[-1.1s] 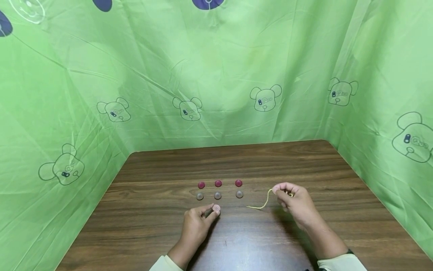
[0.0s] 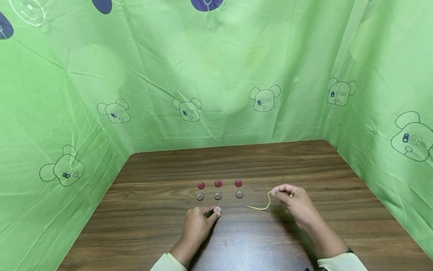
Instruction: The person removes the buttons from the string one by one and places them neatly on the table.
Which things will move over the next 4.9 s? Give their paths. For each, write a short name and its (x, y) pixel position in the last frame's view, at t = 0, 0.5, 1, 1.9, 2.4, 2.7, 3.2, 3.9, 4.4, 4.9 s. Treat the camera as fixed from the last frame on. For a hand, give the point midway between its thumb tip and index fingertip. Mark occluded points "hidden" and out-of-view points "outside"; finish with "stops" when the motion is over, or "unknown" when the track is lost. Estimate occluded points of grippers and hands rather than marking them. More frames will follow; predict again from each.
light pink button: (275, 191) (276, 195) (277, 192) (271, 189) (269, 191) (268, 191) (267, 192) (266, 194) stops
left hand: (217, 213) (217, 214) (217, 214) (216, 215) (215, 212) (216, 207) (226, 205) (246, 200) (257, 199) (261, 197)

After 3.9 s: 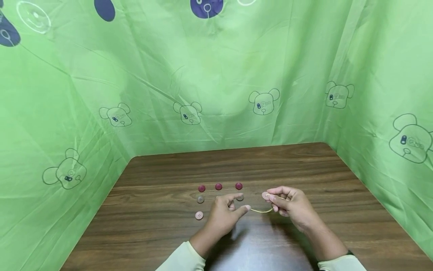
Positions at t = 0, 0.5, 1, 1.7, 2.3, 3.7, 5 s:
light pink button: (266, 196) (265, 197) (264, 196) (264, 198) (262, 198) (253, 203) (243, 206)
yellow string: (271, 209) (271, 210) (270, 210) (271, 211) (270, 210) (269, 193) (272, 190)
left hand: (246, 202) (257, 201) (261, 199) (265, 200) (265, 201) (255, 205) (245, 208)
right hand: (267, 197) (266, 199) (266, 198) (265, 199) (266, 200) (280, 187) (299, 177)

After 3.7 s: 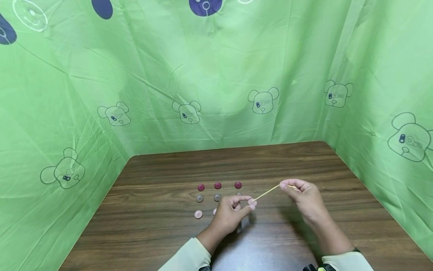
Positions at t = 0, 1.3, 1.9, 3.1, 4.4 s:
light pink button: (252, 202) (243, 205) (242, 205) (241, 208) (240, 211)
yellow string: (268, 192) (272, 189) (296, 190) stops
left hand: (254, 204) (244, 207) (242, 208) (241, 211) (241, 213)
right hand: (279, 186) (298, 176) stops

